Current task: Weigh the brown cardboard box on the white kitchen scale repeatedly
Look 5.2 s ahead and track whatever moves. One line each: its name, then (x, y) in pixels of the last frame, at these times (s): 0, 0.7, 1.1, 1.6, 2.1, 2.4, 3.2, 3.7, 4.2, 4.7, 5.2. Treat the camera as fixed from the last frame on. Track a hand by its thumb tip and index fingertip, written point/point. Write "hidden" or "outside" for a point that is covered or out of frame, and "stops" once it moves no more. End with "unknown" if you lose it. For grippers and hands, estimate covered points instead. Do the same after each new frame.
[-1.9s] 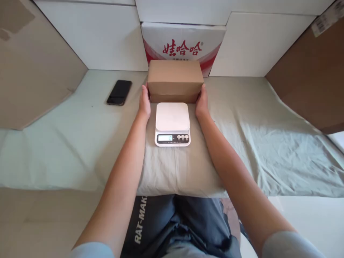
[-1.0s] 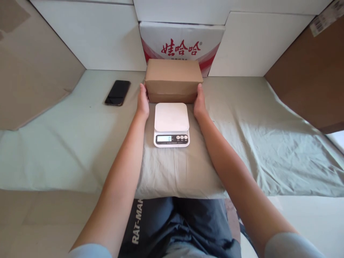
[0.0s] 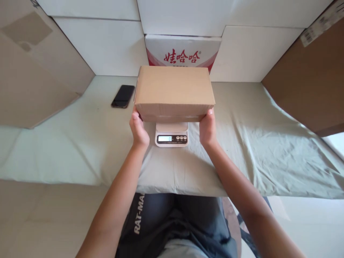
brown cardboard box: (174, 95) (174, 100) (173, 104) stops
left hand: (130, 115)/(146, 102) (129, 115)/(146, 112) (128, 114)/(145, 114) (130, 113)/(146, 116) (129, 114)/(145, 117) (129, 113)/(144, 118) (129, 113)/(144, 117) (128, 113)/(143, 116) (126, 113)/(141, 112) (110, 113)/(131, 103) (107, 114)/(129, 102)
right hand: (210, 108)/(199, 96) (209, 111)/(198, 100) (207, 113)/(196, 102) (206, 113)/(198, 102) (205, 114)/(198, 103) (204, 115)/(198, 102) (205, 114)/(199, 102) (205, 115)/(198, 102) (211, 114)/(205, 101) (215, 112)/(210, 101) (217, 111)/(208, 102)

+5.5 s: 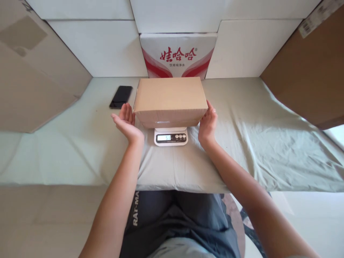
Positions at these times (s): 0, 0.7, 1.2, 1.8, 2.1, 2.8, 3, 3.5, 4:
brown cardboard box: (170, 102) (170, 102) (170, 102) (170, 102) (171, 102) (170, 102) (169, 101) (174, 72) (171, 84)
left hand: (105, 114)/(125, 102) (110, 114)/(134, 101) (115, 113)/(137, 102) (117, 113)/(140, 105) (121, 112)/(140, 108) (130, 114)/(143, 110) (129, 113)/(144, 109) (129, 76)/(148, 71) (139, 85)/(153, 81)
right hand: (214, 108)/(205, 99) (214, 107)/(204, 98) (213, 107)/(205, 98) (210, 108)/(202, 97) (209, 108)/(201, 98) (211, 110)/(198, 97) (208, 109)/(195, 98) (212, 79)/(202, 66) (200, 85)/(193, 77)

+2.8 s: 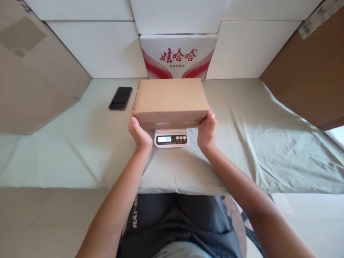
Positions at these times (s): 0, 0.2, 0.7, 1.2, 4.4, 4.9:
brown cardboard box: (171, 104) (170, 103) (174, 73) (172, 85) stops
left hand: (130, 116)/(144, 112) (130, 115)/(144, 111) (130, 78)/(148, 73) (140, 87)/(153, 83) (139, 87)/(152, 87) (141, 88)/(153, 87)
right hand: (212, 112)/(198, 99) (209, 111)/(195, 100) (213, 81)/(203, 68) (200, 87)/(193, 79) unknown

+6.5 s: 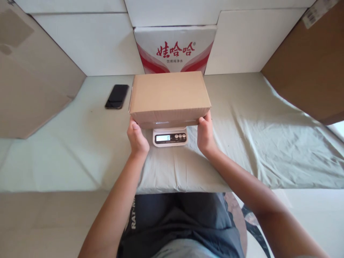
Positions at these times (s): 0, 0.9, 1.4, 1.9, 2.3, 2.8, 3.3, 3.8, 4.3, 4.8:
left hand: (132, 124)/(143, 111) (133, 123)/(143, 111) (133, 123)/(143, 110) (117, 122)/(119, 106) (114, 123)/(121, 106) (115, 119)/(122, 105) (118, 117)/(127, 105) (119, 118)/(129, 106) (119, 116)/(131, 106) (114, 119)/(131, 107)
right hand: (199, 116)/(197, 100) (202, 116)/(197, 102) (201, 116)/(197, 102) (210, 114)/(209, 96) (212, 110)/(210, 97) (210, 109)/(203, 102) (211, 107)/(203, 101) (213, 105)/(206, 100) (210, 106)/(203, 101) (209, 106)/(202, 101)

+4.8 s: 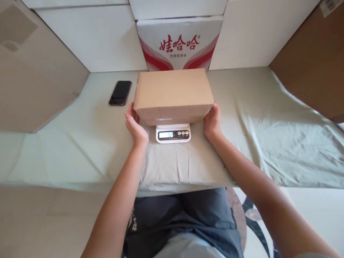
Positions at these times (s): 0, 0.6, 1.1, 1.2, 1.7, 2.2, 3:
right hand: (213, 103)/(206, 98) (214, 103)/(206, 97) (214, 103)/(206, 98) (214, 103)/(207, 98) (214, 103)/(205, 97) (214, 103)/(204, 97) (217, 105)/(209, 91)

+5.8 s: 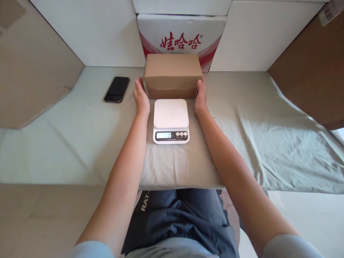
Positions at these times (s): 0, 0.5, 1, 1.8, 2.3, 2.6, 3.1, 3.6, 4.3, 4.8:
brown cardboard box: (173, 76) (173, 76) (173, 76) (173, 76) (172, 71) (171, 67) (176, 93) (175, 95) stops
left hand: (134, 79)/(142, 75) (137, 78)/(148, 76) stops

